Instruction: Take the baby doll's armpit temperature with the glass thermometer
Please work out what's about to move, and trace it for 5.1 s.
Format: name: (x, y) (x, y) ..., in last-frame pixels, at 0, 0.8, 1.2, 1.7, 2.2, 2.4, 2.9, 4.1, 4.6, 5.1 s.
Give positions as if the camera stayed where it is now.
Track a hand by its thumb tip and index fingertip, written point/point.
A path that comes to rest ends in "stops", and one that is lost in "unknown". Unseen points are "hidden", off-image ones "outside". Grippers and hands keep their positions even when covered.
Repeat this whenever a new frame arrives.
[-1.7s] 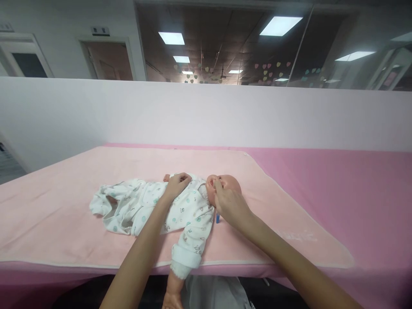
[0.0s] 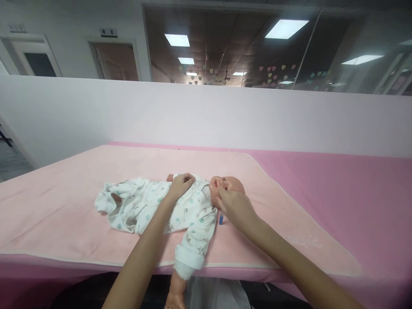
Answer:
glass thermometer with blue cap: (221, 218) (221, 220) (228, 231) (221, 223) (224, 218) stops
left hand: (193, 179)/(195, 181) (193, 179)/(195, 180) (193, 180)/(195, 180) (195, 179)/(197, 182) (195, 193)/(198, 193) (193, 192)/(194, 193) (196, 194)/(201, 188) (194, 188)/(199, 185) stops
right hand: (220, 197)/(220, 186) (217, 201)/(218, 194) (234, 229)/(232, 232) (227, 230)/(223, 224) (200, 194)/(192, 186) (195, 193)/(185, 183) (199, 198)/(190, 184) (198, 193)/(189, 188) stops

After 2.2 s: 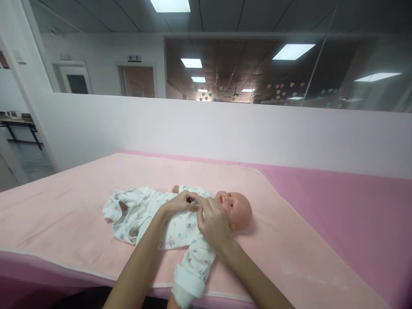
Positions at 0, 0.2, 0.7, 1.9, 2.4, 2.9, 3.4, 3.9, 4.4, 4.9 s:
left hand: (199, 208)/(201, 208) (197, 207)/(197, 208) (200, 209)/(205, 203) (198, 203)/(203, 199) (199, 202)/(202, 197) (198, 202)/(202, 197) (198, 202)/(200, 198) (197, 202)/(200, 198) (199, 202)/(200, 200) (192, 208)/(196, 202)
right hand: (204, 210)/(196, 200) (199, 208)/(189, 197) (202, 213)/(194, 198) (202, 208)/(192, 203) (202, 208)/(194, 203) (202, 205)/(193, 202) (199, 207)/(194, 209) (198, 207)/(193, 209) (203, 205)/(194, 200) (202, 206)/(193, 200)

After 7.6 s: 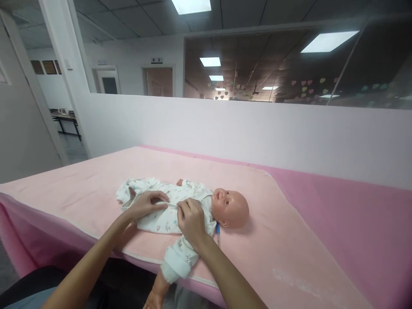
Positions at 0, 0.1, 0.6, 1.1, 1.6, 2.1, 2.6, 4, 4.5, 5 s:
glass thermometer with blue cap: (219, 238) (219, 238) (219, 238) (219, 238) (219, 238) (219, 238) (219, 238) (219, 238) (220, 247) (225, 246)
left hand: (168, 205)/(171, 199) (165, 205)/(167, 200) (163, 202)/(162, 199) (165, 202)/(164, 204) (165, 203)/(165, 201) (165, 204)/(163, 201) (164, 204)/(161, 202) (165, 201)/(167, 199) (193, 194)/(194, 191) (195, 189)/(192, 193)
right hand: (182, 206)/(178, 208) (182, 207)/(178, 208) (182, 208)/(178, 208) (182, 207)/(178, 209) (182, 207)/(179, 209) (181, 207)/(179, 209) (181, 206)/(179, 209) (182, 211)/(180, 213) (226, 263)/(223, 265) (243, 260)/(240, 265)

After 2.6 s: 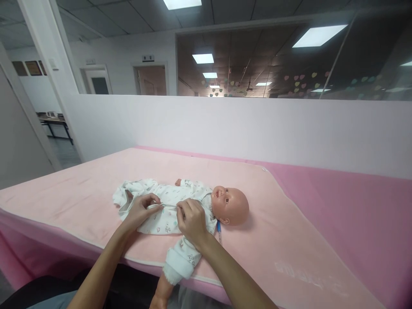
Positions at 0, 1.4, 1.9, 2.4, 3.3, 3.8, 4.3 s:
glass thermometer with blue cap: (220, 236) (220, 236) (221, 244) (226, 243) hidden hidden hidden
white patterned baby onesie: (167, 215) (167, 215) (173, 215) stops
left hand: (163, 205)/(159, 204) (163, 202)/(165, 200) (191, 193)/(193, 190) (193, 188)/(190, 193) (196, 188)/(195, 192) (196, 182)/(193, 187) (197, 182)/(190, 188)
right hand: (180, 207)/(178, 209) (181, 211)/(179, 214) (227, 260)/(225, 262) (245, 257)/(242, 261) (203, 187)/(201, 187) (199, 188)/(197, 190) (215, 190)/(213, 185)

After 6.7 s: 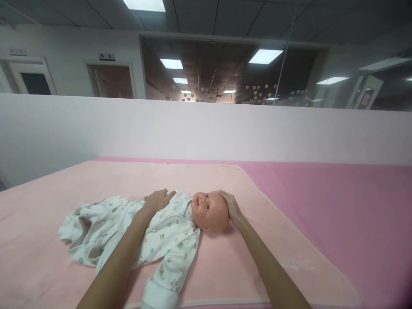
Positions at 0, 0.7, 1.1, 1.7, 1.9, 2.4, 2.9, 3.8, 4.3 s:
glass thermometer with blue cap: hidden hidden hidden hidden hidden hidden (185, 194) (185, 169) (184, 176)
left hand: (175, 191)/(168, 199) (175, 192)/(169, 199) (175, 191)/(169, 199) (181, 213)/(186, 206) (180, 207)/(184, 205) (170, 191)/(171, 185) (171, 191)/(171, 186) (182, 204)/(183, 200) (182, 209)/(184, 209)
right hand: (219, 189)/(214, 193) (219, 190)/(216, 187) (219, 190)/(214, 192) (217, 189)/(214, 195) (209, 181)/(208, 184) (175, 201)/(175, 196) (196, 187)/(193, 188) (203, 167)/(202, 165) (202, 168)/(200, 168)

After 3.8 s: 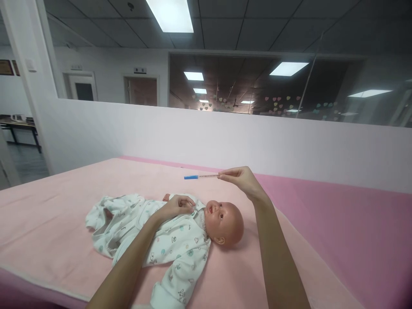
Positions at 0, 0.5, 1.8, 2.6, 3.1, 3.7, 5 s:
left hand: (194, 210)/(196, 206) (195, 215)/(196, 217) (193, 205)/(193, 209) (192, 211)/(193, 214) (190, 216)/(193, 215) (188, 214)/(189, 211) (188, 212)/(189, 209)
right hand: (221, 176)/(219, 174) (222, 177)/(219, 176) (187, 217)/(188, 218) (191, 214)/(195, 216) (194, 214)/(195, 219) (192, 217)/(191, 222) (190, 221)/(186, 218)

